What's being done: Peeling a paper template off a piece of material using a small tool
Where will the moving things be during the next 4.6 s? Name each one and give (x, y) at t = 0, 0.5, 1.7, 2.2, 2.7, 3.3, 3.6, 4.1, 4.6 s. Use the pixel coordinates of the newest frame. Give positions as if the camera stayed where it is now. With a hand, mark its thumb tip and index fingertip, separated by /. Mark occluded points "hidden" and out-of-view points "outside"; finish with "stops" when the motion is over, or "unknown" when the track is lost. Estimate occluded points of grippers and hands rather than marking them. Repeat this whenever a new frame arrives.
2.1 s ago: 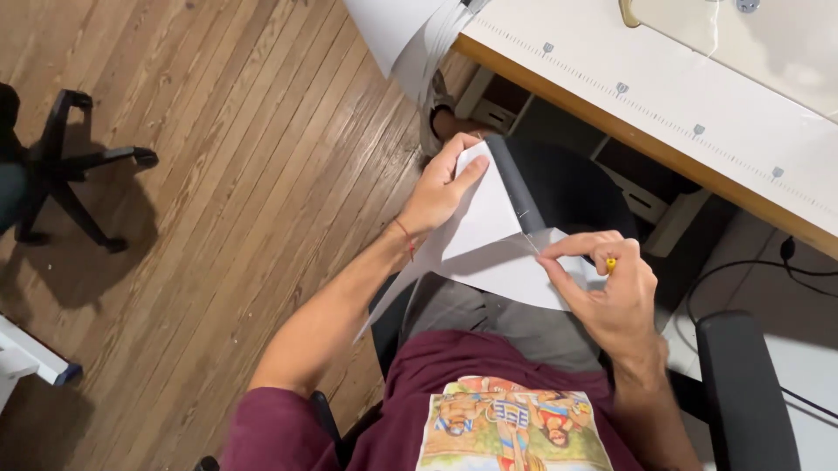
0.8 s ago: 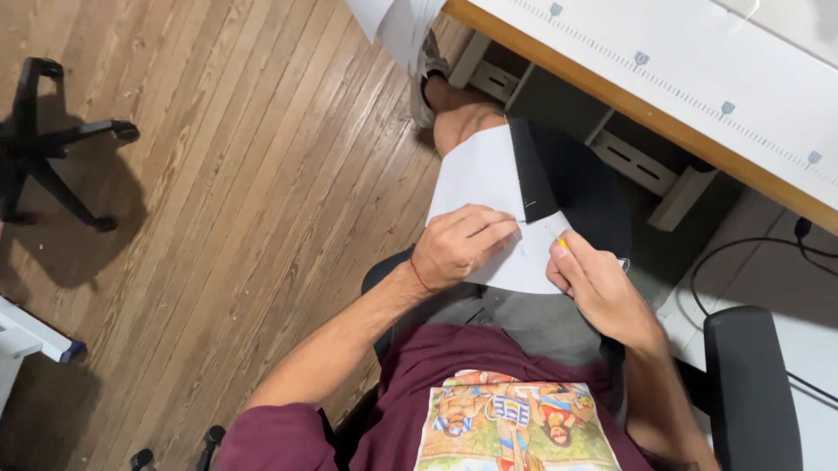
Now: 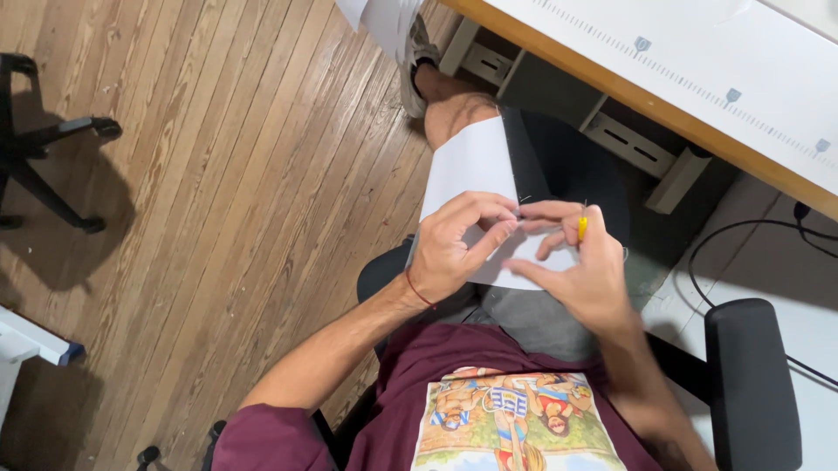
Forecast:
black and white fabric strip: (500, 190) (564, 233) (564, 233) (564, 233) (516, 219) (488, 216) (484, 222) (500, 226) (541, 242)
yellow-handled seam ripper: (583, 225) outside hidden hidden hidden hidden hidden hidden outside
left hand: (514, 221)/(513, 219) (524, 223)/(538, 210) (470, 219)/(479, 210) (444, 184)/(447, 163) (510, 140)/(498, 108) (487, 149)/(471, 118) (483, 149)/(467, 119) (485, 149)/(469, 119) (509, 229)/(520, 202)
right hand: (511, 259)/(571, 244) outside outside (779, 69)/outside outside (501, 207)/(508, 204) (512, 195)/(517, 195) (612, 151)/(598, 161) outside

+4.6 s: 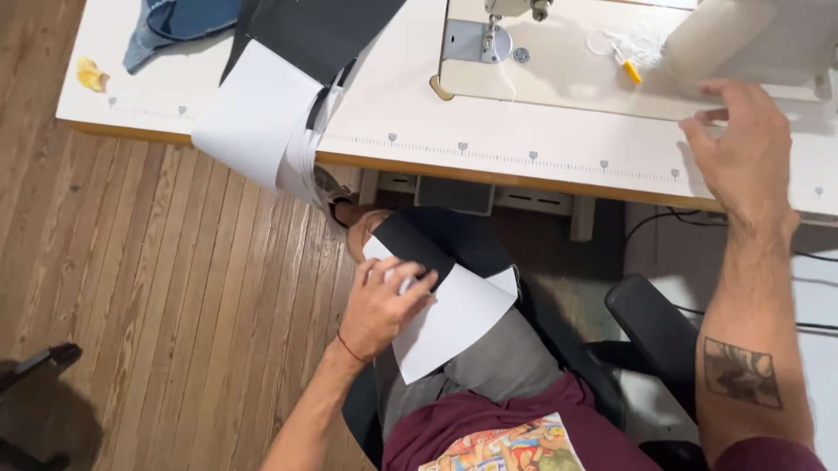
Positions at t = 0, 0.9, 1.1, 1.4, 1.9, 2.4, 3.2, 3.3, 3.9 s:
black and white fabric strip: (441, 294) (417, 295) (416, 294) (413, 301) (347, 349) (224, 374) (341, 341) (354, 335) (454, 313)
left hand: (435, 298)/(433, 274) (365, 273)/(345, 239) (394, 261)/(361, 224) (380, 285)/(369, 280) (205, 420)/(168, 422) outside (233, 383)/(223, 327) (294, 362)/(264, 292) (436, 267)/(439, 258)
right hand: (686, 120)/(701, 90) (453, 264)/(447, 242) (410, 270)/(379, 217) (413, 296)/(387, 235) (456, 251)/(455, 255) (455, 173)/(436, 180) (363, 251)/(366, 242) (362, 265)/(362, 257) (484, 268)/(496, 262)

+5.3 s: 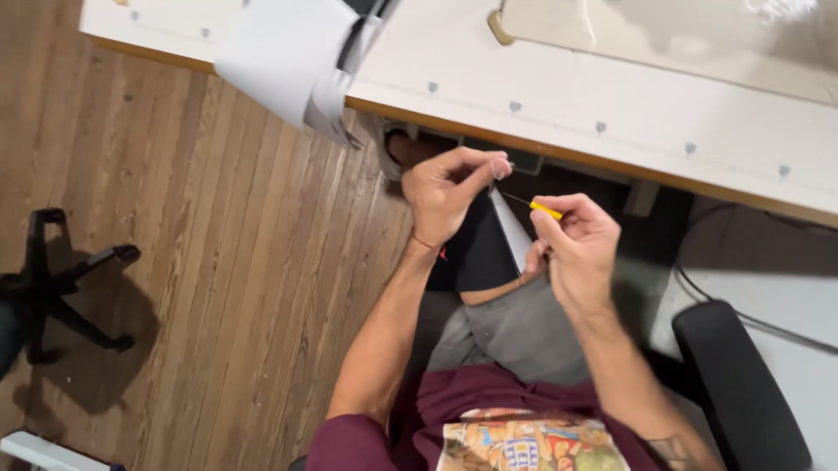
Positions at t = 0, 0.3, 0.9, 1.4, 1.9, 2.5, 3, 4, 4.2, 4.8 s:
black and white fabric strip: (490, 249) (479, 246) (478, 243) (479, 244) (476, 242) (473, 247) (491, 274) (485, 269) (486, 264) (499, 237)
yellow-handled seam ripper: (540, 208) (523, 206) (519, 198) (523, 192) (517, 196) (508, 205) hidden hidden (536, 213) (586, 196)
left hand: (508, 161)/(506, 156) (503, 162)/(500, 154) (513, 159)/(513, 163) (516, 162)/(513, 169) (516, 160)/(513, 167) (549, 138)/(541, 141) outside outside (791, 14)/outside (509, 260)/(493, 224)
right hand: (533, 214)/(537, 203) (518, 213)/(521, 205) (515, 207)/(511, 200) (526, 199)/(516, 196) (518, 201)/(508, 201) (506, 212)/(500, 209) (500, 219)/(492, 214) (497, 214)/(491, 212) (498, 208)/(496, 213) (570, 189)/(557, 217)

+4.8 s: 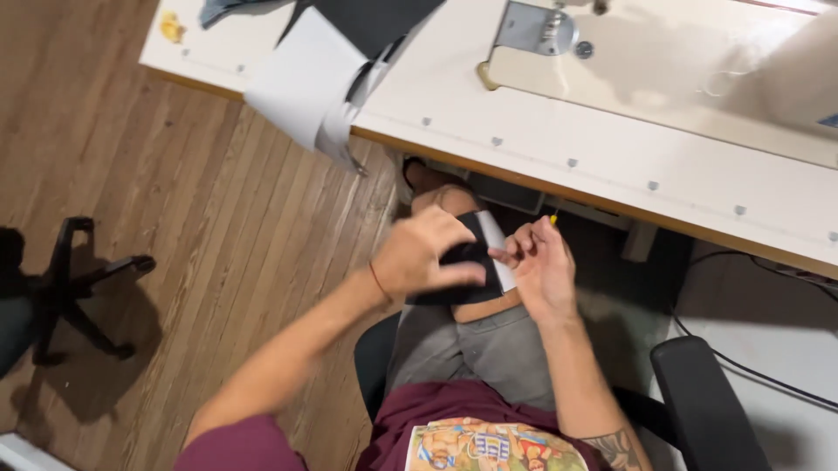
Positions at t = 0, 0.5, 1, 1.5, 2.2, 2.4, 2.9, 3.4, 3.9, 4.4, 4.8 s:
black and white fabric strip: (479, 256) (417, 246) (407, 342) (408, 307) (438, 333) (446, 335) (447, 331) (447, 330) (454, 330) (453, 334) (463, 336)
yellow-handled seam ripper: (553, 218) (488, 267) (478, 180) (474, 264) (496, 231) (512, 258) (476, 336) (483, 325) (484, 329) (486, 338) (534, 319)
left hand: (485, 276)/(472, 243) (413, 279)/(421, 273) (398, 332)/(414, 304) (389, 275)/(397, 264) (435, 284)/(437, 287) (444, 288)/(442, 289) (458, 287)/(455, 285) (450, 292)/(433, 302) (452, 297)/(449, 304) (454, 298)/(451, 306) (468, 300)/(468, 297)
right hand: (547, 217)/(535, 243) (471, 278)/(470, 261) (436, 240)/(470, 223) (398, 281)/(459, 282) (447, 282)/(486, 258) (482, 268)/(498, 276) (474, 343)/(470, 322) (481, 332)/(470, 311) (480, 330)/(501, 350) (476, 332)/(507, 364) (508, 322)/(528, 342)

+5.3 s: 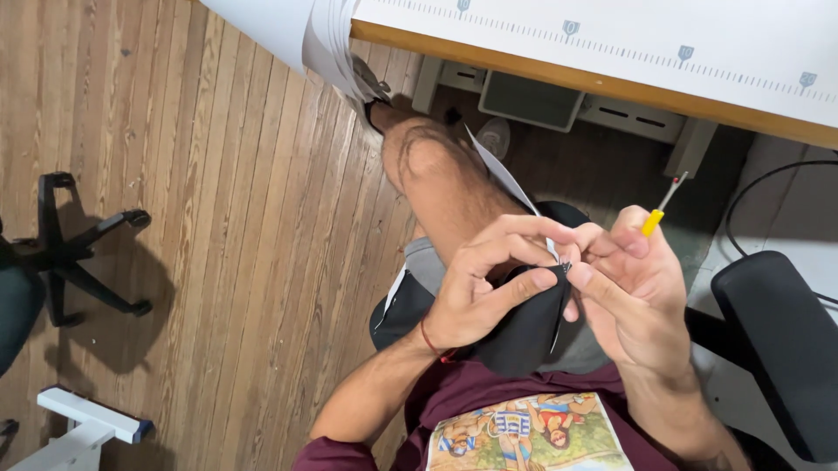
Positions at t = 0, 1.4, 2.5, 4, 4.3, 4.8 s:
black and white fabric strip: (526, 321) (527, 314) (545, 319) (539, 290) (539, 294) (538, 300)
yellow-handled seam ripper: (656, 216) (563, 303) (618, 261) (607, 271) (581, 292) (579, 283)
left hand: (549, 276)/(555, 272) (529, 267)/(525, 269) (550, 271)/(550, 266) (540, 248)/(535, 239) (544, 251)/(541, 242) (549, 256)/(534, 242)
right hand: (574, 268)/(625, 253) (556, 296)/(575, 314) (619, 266)/(594, 266) (605, 263)/(590, 258) (578, 285)/(595, 306) (583, 277)/(595, 308)

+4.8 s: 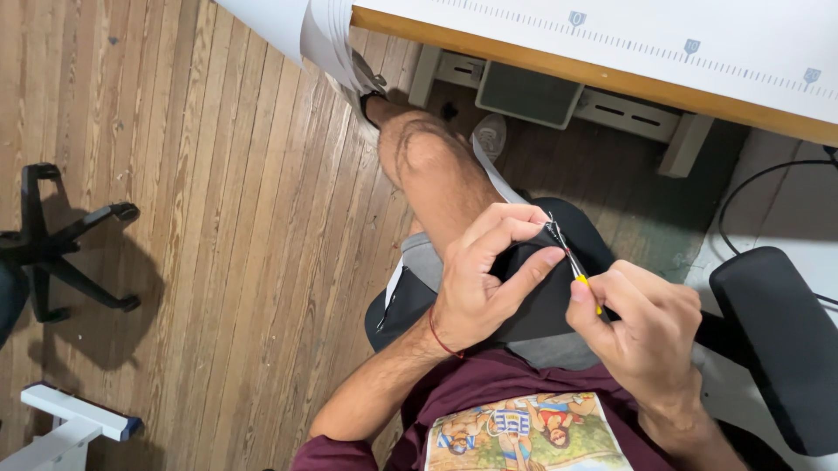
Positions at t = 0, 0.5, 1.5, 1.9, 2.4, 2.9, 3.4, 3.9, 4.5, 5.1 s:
black and white fabric strip: (543, 298) (541, 297) (548, 315) (552, 313) (551, 315) (549, 312) (550, 316) (547, 318) (553, 307) (545, 309)
yellow-handled seam ripper: (583, 281) (600, 270) (673, 255) (589, 320) (584, 320) (577, 299) (588, 329) (579, 306) (678, 261) (625, 211)
left hand: (555, 254)/(540, 239) (550, 251)/(539, 235) (547, 286)/(519, 282) (548, 288)/(526, 282) (550, 284)/(520, 280) (561, 297)/(541, 292) (555, 290)/(536, 287) (564, 302)/(553, 297) (561, 278)/(547, 266) (569, 288)/(548, 282)
right hand: (587, 275)/(598, 307) (619, 278)/(602, 307) (576, 296)/(635, 281) (603, 319)/(599, 322) (581, 313)/(597, 331) (576, 303)/(590, 319) (582, 318)/(614, 351) (573, 306)/(590, 331) (573, 283)/(646, 283) (555, 270)/(610, 245)

